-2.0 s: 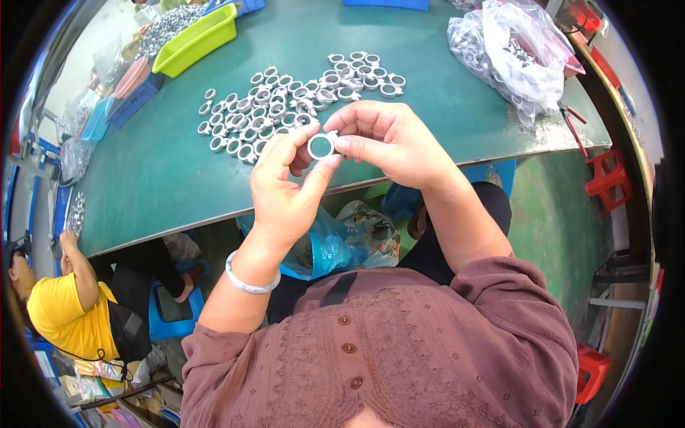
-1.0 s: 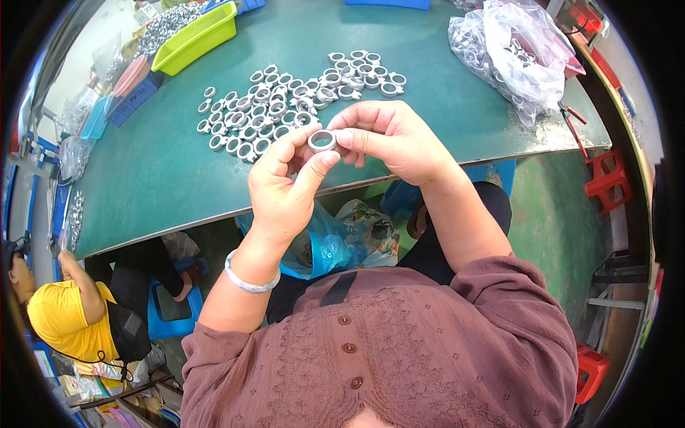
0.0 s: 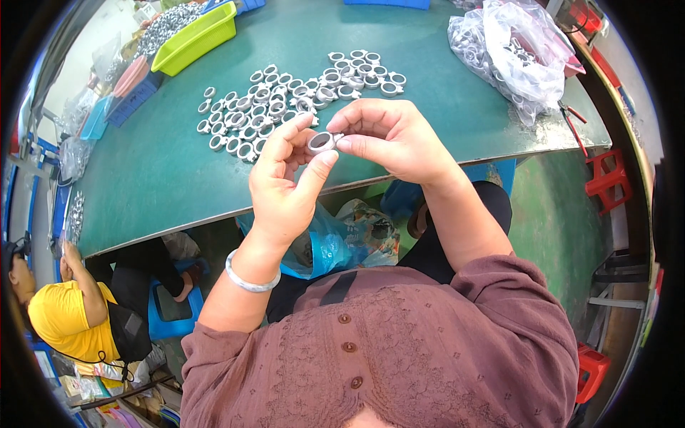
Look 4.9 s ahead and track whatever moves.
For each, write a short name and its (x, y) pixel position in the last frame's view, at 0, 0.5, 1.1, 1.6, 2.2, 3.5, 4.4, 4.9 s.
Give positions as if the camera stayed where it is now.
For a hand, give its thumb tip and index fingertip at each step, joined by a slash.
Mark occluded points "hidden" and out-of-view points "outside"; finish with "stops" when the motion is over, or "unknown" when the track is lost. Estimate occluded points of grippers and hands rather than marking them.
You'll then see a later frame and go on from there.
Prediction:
silver metal ring clamp: (321, 141) (322, 144) (301, 228) hidden hidden hidden hidden hidden
silver metal ring clamp: (303, 119) (303, 119) (303, 119) (315, 134) (308, 155) stops
left hand: (331, 155)/(313, 119) (335, 161)/(307, 116) (308, 230)/(308, 215) (305, 205)/(301, 188) (293, 155)/(305, 146) (319, 170)/(270, 114) (326, 172)/(298, 123) (327, 172)/(289, 119)
right hand: (344, 145)/(333, 131) (344, 145)/(330, 130) (339, 128)/(329, 114) (327, 141)/(322, 130) (334, 154)/(314, 121) (336, 155)/(322, 134) (339, 157)/(320, 140) (334, 156)/(319, 131)

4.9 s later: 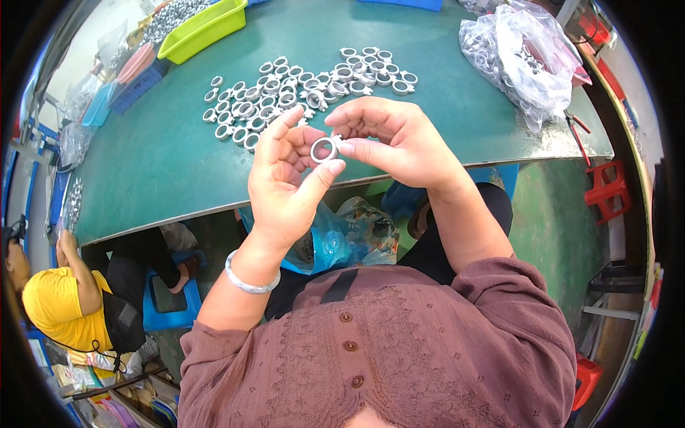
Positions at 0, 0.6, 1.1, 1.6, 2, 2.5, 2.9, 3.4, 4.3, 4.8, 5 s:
silver metal ring clamp: (323, 150) (307, 192) hidden hidden hidden hidden hidden hidden hidden hidden hidden
silver metal ring clamp: (292, 126) (292, 126) (295, 128) (299, 131) (306, 138) stops
left hand: (337, 166)/(301, 111) (316, 198)/(309, 176) (295, 190)/(288, 174) (306, 146)/(300, 121) (311, 152)/(306, 125) (314, 156)/(308, 122) (319, 158)/(305, 129) (315, 157)/(305, 129) (311, 151)/(309, 129) (316, 157)/(289, 118) (317, 160)/(289, 118)
right hand: (345, 150)/(331, 124) (344, 131)/(330, 121) (329, 132)/(309, 123) (329, 135)/(316, 117) (321, 144)/(312, 127) (327, 153)/(314, 130) (328, 149)/(317, 131) (331, 132)/(319, 124) (332, 136)/(325, 128) (331, 143)/(319, 121) (333, 142)/(318, 118)

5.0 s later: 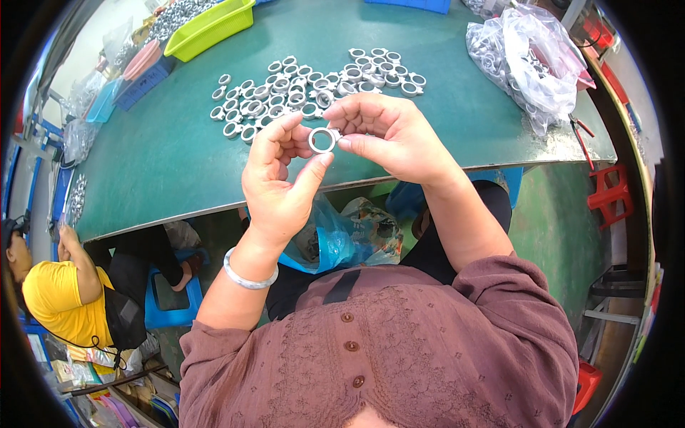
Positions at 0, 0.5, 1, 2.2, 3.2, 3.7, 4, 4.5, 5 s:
silver metal ring clamp: (321, 140) (317, 145) (303, 183) hidden hidden hidden hidden hidden hidden
silver metal ring clamp: (280, 138) (280, 138) (280, 138) (281, 165) (300, 164) (303, 162) (305, 163) (303, 164) (301, 172)
left hand: (327, 159)/(300, 116) (322, 162)/(295, 118) (302, 200)/(292, 166) (285, 179)/(276, 148) (306, 181)/(294, 150) (299, 177)/(299, 152) (302, 173)/(300, 152) (310, 181)/(279, 134) (305, 184)/(275, 141)
right hand: (343, 141)/(329, 118) (341, 144)/(327, 119) (324, 144)/(313, 133) (300, 173)/(295, 161) (318, 158)/(309, 146) (322, 156)/(312, 145) (324, 159)/(313, 151) (325, 159)/(312, 144) (322, 162)/(308, 144)

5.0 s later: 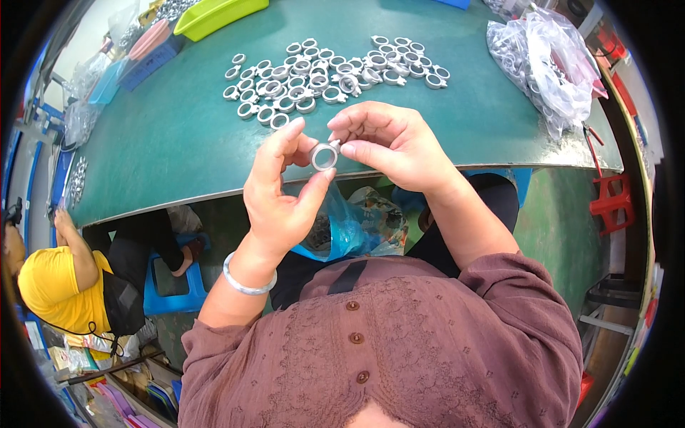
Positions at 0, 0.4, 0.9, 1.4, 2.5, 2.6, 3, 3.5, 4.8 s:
silver metal ring clamp: (279, 122) (279, 122) (294, 127) (318, 139) (335, 139) (335, 139) (336, 141) (332, 140) hidden
left hand: (327, 170)/(300, 122) (300, 176)/(292, 150) (293, 138)/(293, 128) (309, 149)/(315, 139) (334, 161)/(325, 123) (336, 161)/(324, 122) (328, 147)/(326, 121) (338, 159)/(310, 110) (312, 223)/(311, 202)
right hand: (348, 148)/(333, 129) (335, 134)/(329, 121) (338, 138)/(327, 122) (339, 144)/(327, 127) (355, 137)/(342, 123) (357, 137)/(342, 124) (358, 138)/(344, 126) (356, 141)/(343, 126) (340, 84)/(332, 68)

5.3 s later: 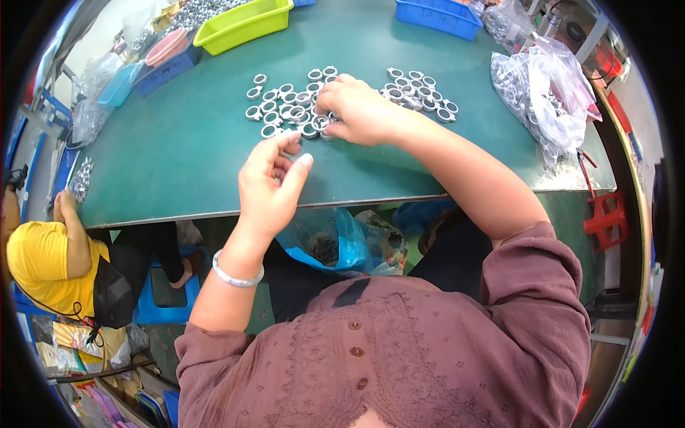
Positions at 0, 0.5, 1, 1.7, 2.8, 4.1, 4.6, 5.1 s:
silver metal ring clamp: (289, 137) (313, 119) (320, 118) (319, 116) (319, 116) (320, 121) (311, 125) (293, 148)
left hand: (305, 159)/(297, 137) (306, 120)/(314, 115) (313, 122)/(322, 117) (302, 121)/(310, 116) (296, 116)/(316, 121) (324, 138)/(310, 109) (319, 142)/(308, 119) (289, 125)/(296, 122)
right hand: (331, 128)/(323, 112) (327, 126)/(314, 109) (331, 130)/(318, 112) (334, 115)/(319, 107) (334, 113)/(318, 111) (338, 122)/(317, 110) (338, 123)/(318, 107) (341, 130)/(331, 127)

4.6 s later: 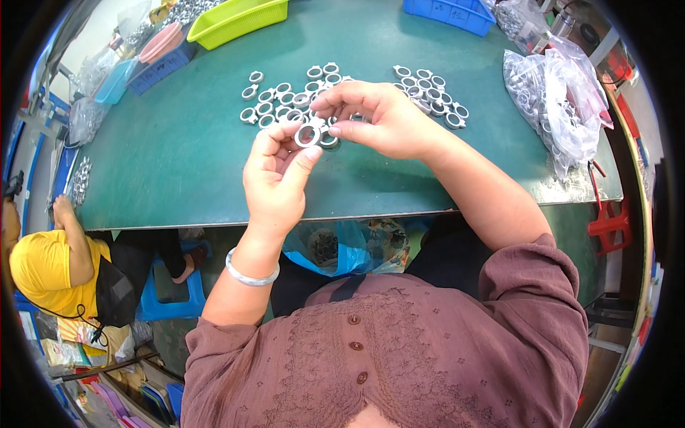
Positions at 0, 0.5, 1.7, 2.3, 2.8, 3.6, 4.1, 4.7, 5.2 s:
silver metal ring clamp: (307, 135) (289, 158) (300, 169) (296, 174) (295, 175) (298, 174) (299, 178) (295, 173) (291, 170)
silver metal ring clamp: (329, 139) (324, 134) (314, 137) stops
left hand: (316, 152)/(305, 127) (284, 133)/(292, 127) (292, 133)/(315, 136) (290, 134)/(318, 137) (290, 133)/(319, 136) (295, 132)/(313, 136) (289, 132)/(320, 139) (315, 146)/(311, 129) (324, 154)/(310, 124)
right hand: (337, 131)/(315, 114) (341, 136)/(331, 133) (333, 123)/(318, 115) (331, 128)/(313, 123) (332, 125)/(317, 120) (335, 127)/(321, 120) (334, 127)/(320, 120) (334, 132)/(320, 123) (336, 130)/(317, 114)

